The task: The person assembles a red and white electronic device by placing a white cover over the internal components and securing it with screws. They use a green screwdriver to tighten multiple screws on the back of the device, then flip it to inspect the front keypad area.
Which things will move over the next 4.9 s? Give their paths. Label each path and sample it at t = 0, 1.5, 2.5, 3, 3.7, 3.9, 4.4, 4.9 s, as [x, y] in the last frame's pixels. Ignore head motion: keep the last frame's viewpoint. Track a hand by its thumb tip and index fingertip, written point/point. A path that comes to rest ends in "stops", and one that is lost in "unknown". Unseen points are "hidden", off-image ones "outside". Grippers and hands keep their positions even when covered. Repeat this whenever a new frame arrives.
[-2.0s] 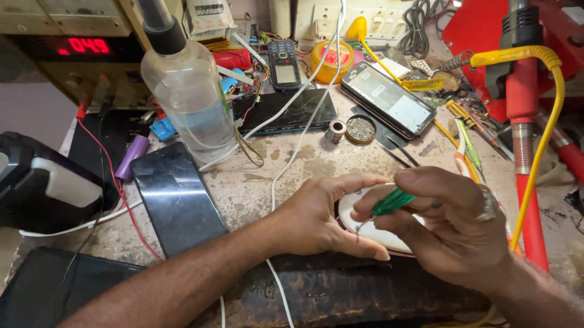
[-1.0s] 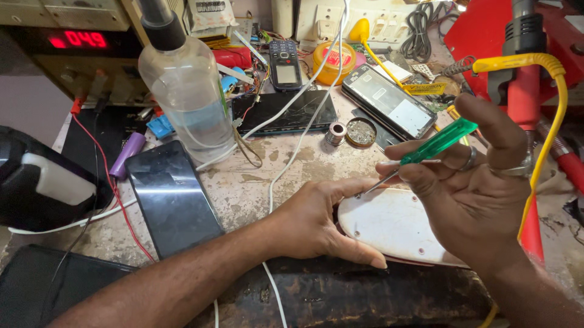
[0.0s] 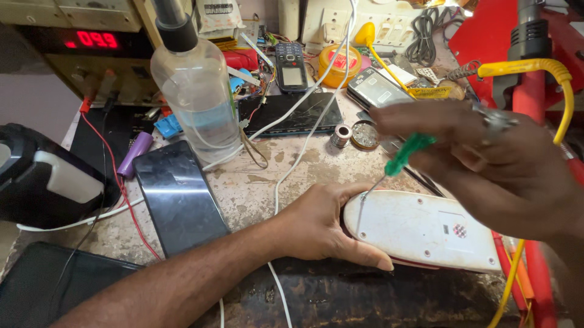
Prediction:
green-handled screwdriver: [400, 159] [395, 168] [393, 166] [394, 166] [390, 165] [390, 170] [382, 176] [381, 176]
red and white folding electronic device: [420, 231] [417, 230] [417, 230] [417, 230] [417, 232] [415, 232] [403, 239] [401, 237]
left hand: [382, 270]/[390, 205] [378, 269]/[392, 195] [378, 267]/[389, 193] [378, 267]/[388, 202] [380, 268]/[392, 205] [382, 269]/[388, 205] [369, 206]/[357, 199] [360, 204]/[354, 196]
right hand: [413, 161]/[393, 125] [397, 184]/[378, 123] [399, 183]/[377, 121] [392, 185]/[371, 123] [394, 180]/[383, 124] [394, 185]/[392, 136] [378, 199]/[387, 150] [370, 198]/[387, 145]

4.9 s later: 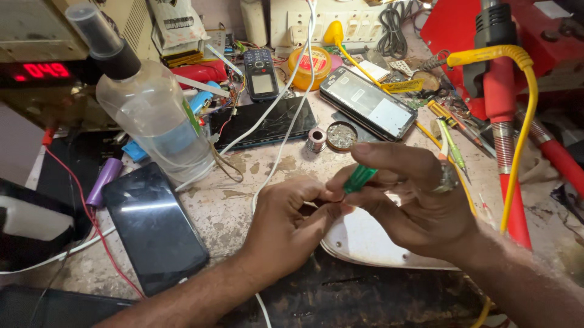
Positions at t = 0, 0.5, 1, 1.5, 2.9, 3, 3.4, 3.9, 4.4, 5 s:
green-handled screwdriver: [358, 179] [355, 177] [354, 171] [356, 171] [462, 67] [435, 99] [417, 136] [414, 135] [361, 188] [416, 179]
red and white folding electronic device: [388, 237] [386, 236] [386, 236] [388, 236] [384, 232] [375, 237] [355, 246] [348, 234] [347, 229] [352, 231]
left hand: [344, 206]/[338, 199] [344, 207]/[331, 202] [341, 205]/[340, 196] [339, 207]/[340, 202] [358, 278]/[347, 186] [344, 287]/[346, 196] [328, 309]/[333, 203] [335, 287]/[338, 188] [324, 221]/[336, 194] [337, 227]/[348, 181]
right hand: [351, 201]/[359, 148] [354, 196]/[362, 149] [352, 198]/[360, 139] [352, 195]/[360, 150] [435, 85]/[440, 69] [426, 116]/[418, 98] [404, 150]/[409, 139] [396, 144]/[398, 153] [351, 198]/[349, 184] [395, 193]/[385, 187]

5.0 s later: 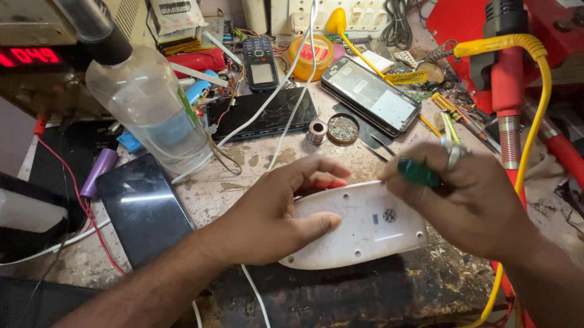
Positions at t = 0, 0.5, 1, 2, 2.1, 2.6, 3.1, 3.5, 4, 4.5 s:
green-handled screwdriver: [418, 173] [375, 231] [421, 161] [422, 157] [416, 192] [372, 241] [419, 203] [409, 205] [405, 215] [405, 220]
red and white folding electronic device: [351, 225] [347, 209] [349, 208] [351, 218] stops
left hand: [337, 221]/[348, 174] [333, 206]/[346, 176] [349, 265]/[335, 165] [343, 271]/[341, 177] [343, 271]/[341, 176] [340, 267]/[342, 172] [348, 280]/[339, 173] stops
right hand: [395, 187]/[386, 181] [384, 238]/[369, 224] [407, 168]/[405, 158] [396, 170]/[395, 163] [398, 198]/[390, 185] [378, 250]/[360, 232] [425, 220]/[464, 151] [411, 226]/[444, 167] [404, 235]/[435, 180] [410, 232]/[409, 187]

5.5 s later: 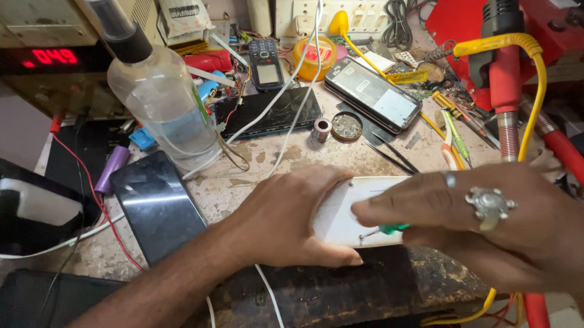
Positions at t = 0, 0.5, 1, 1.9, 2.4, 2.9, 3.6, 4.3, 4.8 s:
green-handled screwdriver: [392, 228] [399, 204] [398, 212] [394, 212] [392, 208] [391, 202] [399, 222] [425, 155] [388, 175]
red and white folding electronic device: [349, 214] [353, 209] [354, 200] [351, 203] [351, 203] [351, 204] [352, 205] [361, 211] [356, 209]
left hand: [353, 264]/[350, 171] [353, 259]/[349, 174] [357, 255]/[359, 220] [353, 251]/[342, 164] [354, 256]/[348, 163] [354, 252]/[341, 165] [352, 254]/[340, 170] [356, 263]/[350, 173] [355, 257]/[344, 169]
right hand: [410, 237]/[370, 190] [414, 221]/[389, 164] [400, 238]/[381, 175] [412, 225]/[388, 171] [396, 228]/[383, 172] [393, 223]/[401, 171] [394, 237]/[419, 196] [406, 176]/[462, 126] [391, 195]/[393, 152]

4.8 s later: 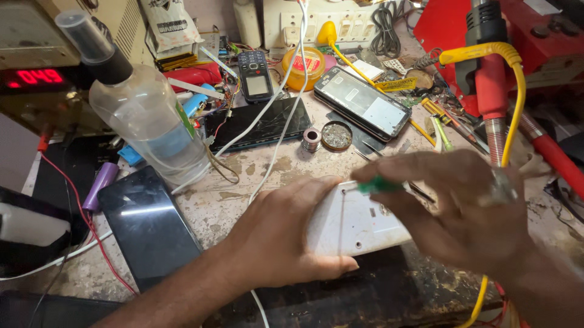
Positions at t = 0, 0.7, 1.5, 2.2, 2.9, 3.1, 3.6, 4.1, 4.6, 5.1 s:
green-handled screwdriver: [377, 186] [367, 149] [373, 149] [393, 136] [403, 119] [386, 121] [357, 130] [393, 118] [360, 242] [369, 234]
red and white folding electronic device: [349, 219] [350, 220] [348, 222] [346, 230] [339, 234] [340, 233] [340, 218] [330, 202] [321, 188] [320, 190]
left hand: [348, 268]/[335, 178] [345, 275]/[337, 172] [343, 275]/[338, 188] [336, 295]/[340, 181] [325, 292]/[329, 195] [325, 290]/[330, 193] [322, 261]/[318, 181] [311, 189]/[310, 188] [329, 191]/[300, 159] [316, 173]/[284, 163]
right hand: [382, 205]/[380, 164] [359, 168]/[349, 105] [363, 169]/[355, 108] [386, 151]/[397, 86] [383, 147]/[397, 116] [371, 148]/[384, 126] [353, 135]/[352, 127] [377, 119]/[382, 124] [369, 241]/[357, 229] [364, 233]/[360, 224]

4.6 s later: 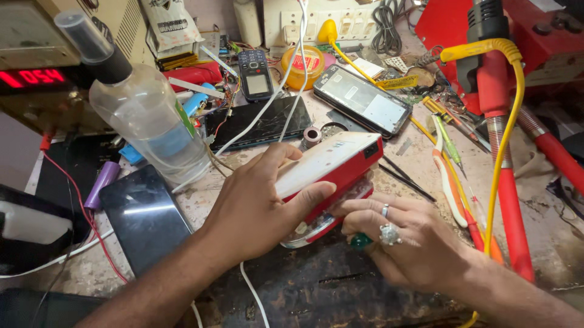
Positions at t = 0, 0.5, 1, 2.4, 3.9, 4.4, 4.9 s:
green-handled screwdriver: [360, 241] [369, 233] [363, 309] [424, 165] [408, 180] [391, 218] [384, 221]
red and white folding electronic device: [321, 187] [320, 189] [327, 196] [329, 212] [311, 217] [315, 212] [310, 209]
left hand: [329, 190]/[301, 158] [316, 171]/[285, 162] [301, 156]/[287, 169] [367, 279]/[329, 165] [313, 258]/[316, 196] [330, 273]/[315, 144] [317, 245]/[307, 148]
right hand: [369, 240]/[357, 228] [364, 232]/[360, 223] [353, 281]/[354, 275] [397, 164]/[386, 163] [397, 183]/[399, 184] [387, 224]/[379, 212] [374, 225]/[374, 210]

